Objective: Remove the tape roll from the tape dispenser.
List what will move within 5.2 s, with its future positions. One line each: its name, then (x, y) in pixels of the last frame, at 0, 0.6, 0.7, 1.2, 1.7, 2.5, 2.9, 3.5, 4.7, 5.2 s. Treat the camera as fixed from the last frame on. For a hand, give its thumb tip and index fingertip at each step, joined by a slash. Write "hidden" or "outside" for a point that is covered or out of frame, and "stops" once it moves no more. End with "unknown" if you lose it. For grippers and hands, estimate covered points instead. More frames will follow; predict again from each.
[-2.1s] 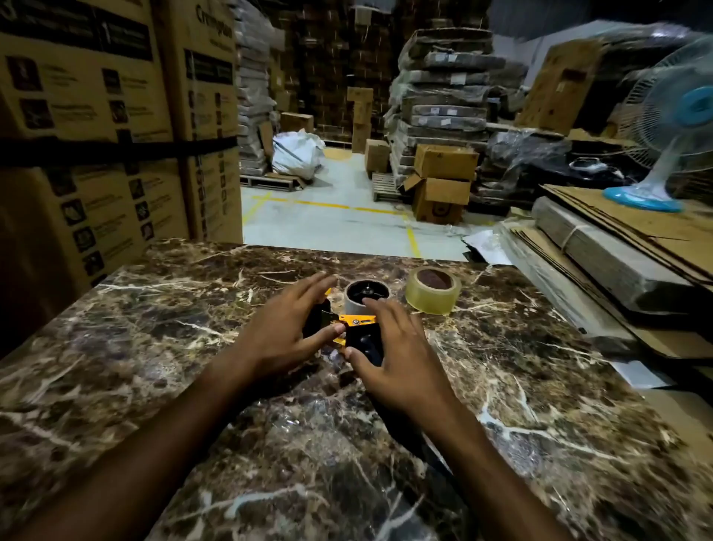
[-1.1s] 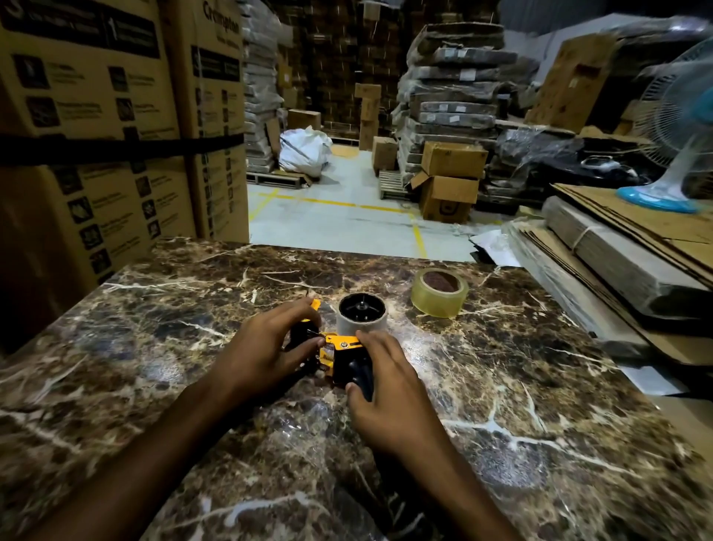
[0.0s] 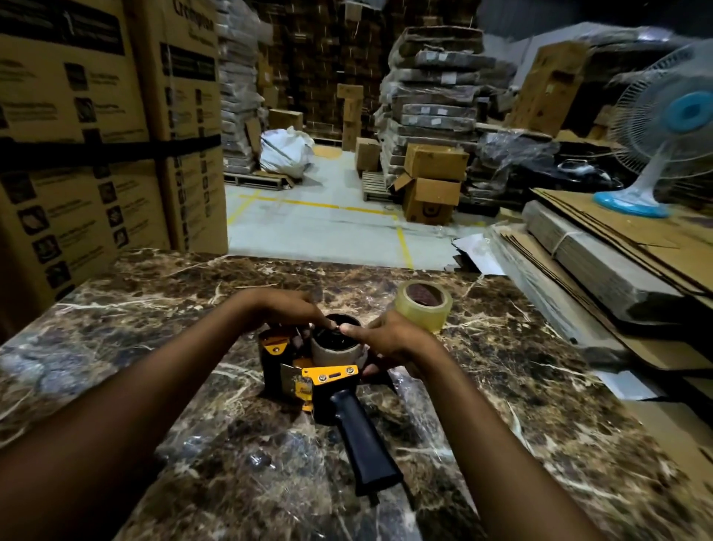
yellow and black tape dispenser: (329, 387) (329, 391) (329, 390) (328, 396) (330, 398) (329, 402) (329, 403) (330, 404) (331, 412) (333, 413)
empty whitish tape roll core: (336, 344) (331, 348) (331, 347) (330, 355) (330, 355) (321, 356) (319, 355) (318, 348) (313, 363) (309, 369)
left hand: (333, 324)/(321, 336) (328, 326)/(314, 342) (330, 327)/(314, 338) (328, 333)/(313, 342) (326, 336)/(314, 349) (316, 340)/(307, 346) (314, 342)/(302, 347) (309, 342)/(308, 336) (294, 326)/(305, 343) (297, 323)/(307, 336)
right hand: (339, 331)/(359, 350) (337, 334)/(364, 358) (336, 334)/(368, 355) (329, 340)/(365, 366) (331, 339)/(357, 373) (321, 344)/(347, 351) (331, 343)/(346, 349) (325, 345)/(343, 340) (349, 339)/(344, 347) (342, 330)/(341, 348)

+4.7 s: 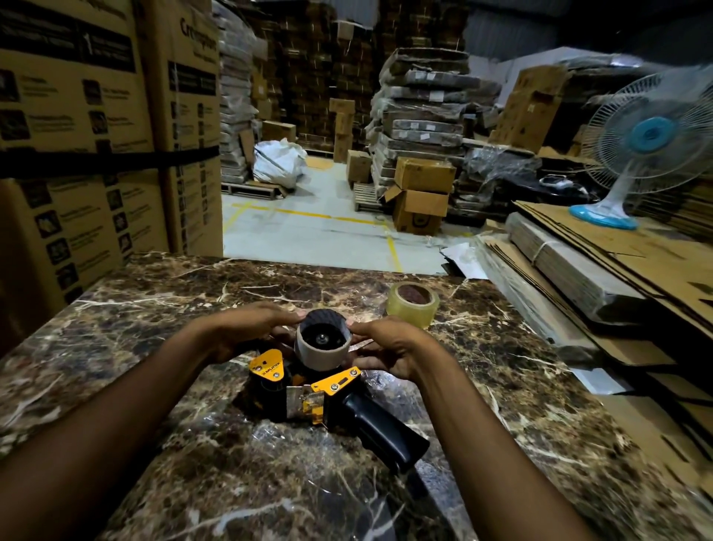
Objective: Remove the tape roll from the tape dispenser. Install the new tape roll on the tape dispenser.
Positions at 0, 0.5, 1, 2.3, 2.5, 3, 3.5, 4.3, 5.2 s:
empty whitish tape roll core: (323, 340) (321, 341) (363, 324) (438, 374) stops
full yellowish clear tape roll: (412, 305) (412, 305) (412, 305) (404, 301) (404, 301) (341, 305) (329, 327) (323, 337) (326, 344)
left hand: (300, 318)/(309, 333) (304, 315)/(311, 327) (306, 312)/(313, 323) (311, 324)/(319, 322) (309, 324)/(317, 321) (283, 315)/(296, 319) (305, 309)/(308, 319) (300, 327)/(305, 325) (312, 333)/(318, 300)
right hand: (349, 329)/(343, 337) (343, 321)/(342, 337) (383, 313)/(379, 325) (388, 302)/(417, 280) (386, 303)/(416, 283) (338, 317)/(344, 276) (324, 328)/(326, 289) (344, 303)/(334, 310) (341, 329)/(333, 306)

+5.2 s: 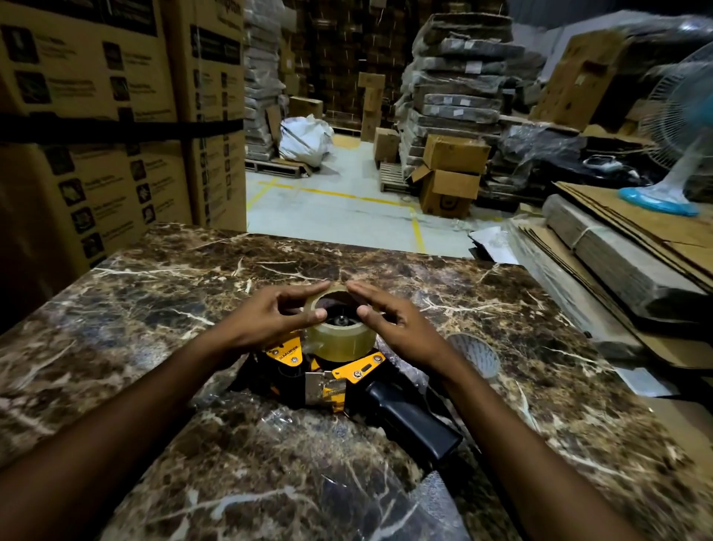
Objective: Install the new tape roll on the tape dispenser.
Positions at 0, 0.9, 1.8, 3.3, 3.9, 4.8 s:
yellow and black tape dispenser: (352, 382) (352, 380) (331, 379) (315, 375) (317, 374) (310, 377)
full yellowish clear tape roll: (340, 325) (341, 330) (334, 327) (335, 330) (334, 331) (325, 331)
left hand: (325, 313)/(333, 277) (323, 327)/(324, 291) (297, 333)/(300, 306) (271, 363)/(276, 342) (272, 394)/(283, 360) (264, 371)/(261, 377)
right hand: (357, 310)/(349, 284) (356, 328)/(356, 297) (351, 327)/(363, 303) (348, 323)/(362, 311) (356, 321)/(360, 310) (304, 354)/(323, 304)

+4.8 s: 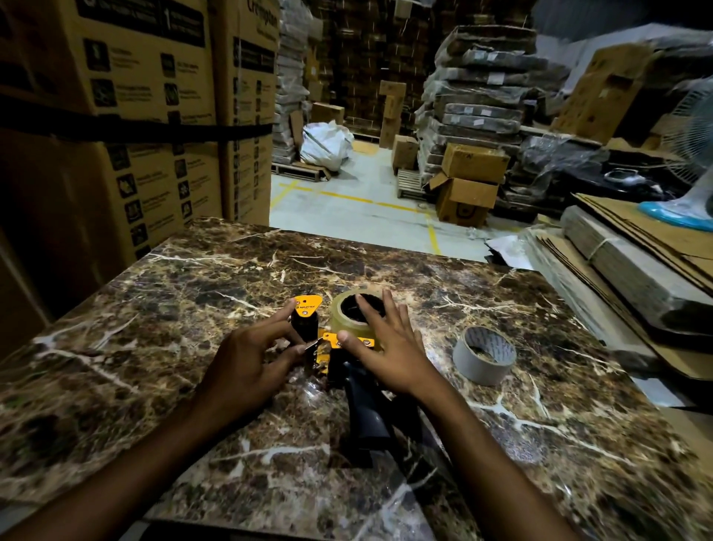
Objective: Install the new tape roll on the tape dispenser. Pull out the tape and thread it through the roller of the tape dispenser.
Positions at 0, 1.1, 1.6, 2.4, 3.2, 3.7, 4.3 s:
left hand: (305, 346)/(302, 350) (237, 359)/(241, 334) (318, 364)/(302, 286) (296, 354)/(276, 309) (300, 357)/(282, 367) (293, 350)/(286, 360) (279, 359)/(284, 359)
right hand: (341, 332)/(355, 292) (339, 333)/(344, 298) (338, 333)/(344, 299) (340, 334)/(347, 302) (336, 376)/(332, 390) (324, 380)/(329, 386) (324, 384)/(334, 386)

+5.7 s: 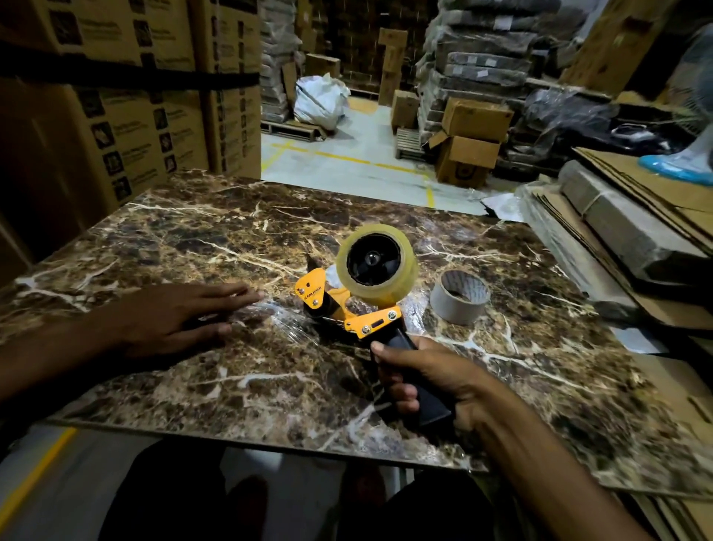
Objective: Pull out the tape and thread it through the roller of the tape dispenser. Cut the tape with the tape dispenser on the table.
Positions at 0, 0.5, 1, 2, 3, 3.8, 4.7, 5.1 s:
yellow and black tape dispenser: (365, 326) (364, 330) (396, 359) (559, 488) outside outside outside outside
full yellowish clear tape roll: (377, 263) (372, 262) (406, 284) (572, 387) outside outside outside outside
left hand: (231, 325)/(262, 287) (275, 357)/(301, 306) (291, 379)/(320, 321) (430, 511)/(447, 405) outside/(519, 465) outside/(532, 477) outside/(545, 494) outside/(547, 496)
right hand: (367, 353)/(382, 355) (369, 363)/(376, 353) (401, 405)/(408, 395) (566, 533)/outside outside outside outside outside

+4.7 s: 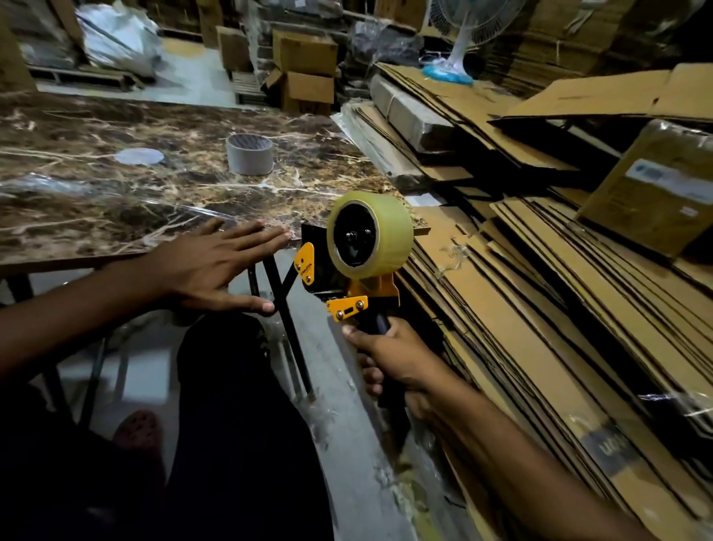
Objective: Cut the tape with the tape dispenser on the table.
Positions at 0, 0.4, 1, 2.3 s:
yellow and black tape dispenser: (350, 303) (376, 342) (369, 286) (125, 163)
full yellowish clear tape roll: (369, 234) (400, 287) (406, 234) (148, 137)
left hand: (271, 304)/(292, 230) (273, 306)/(293, 230) (273, 304)/(294, 233) (77, 203)/(40, 147)
right hand: (343, 327)/(357, 334) (365, 369)/(380, 380) (359, 304)/(362, 327) (123, 159)/(127, 199)

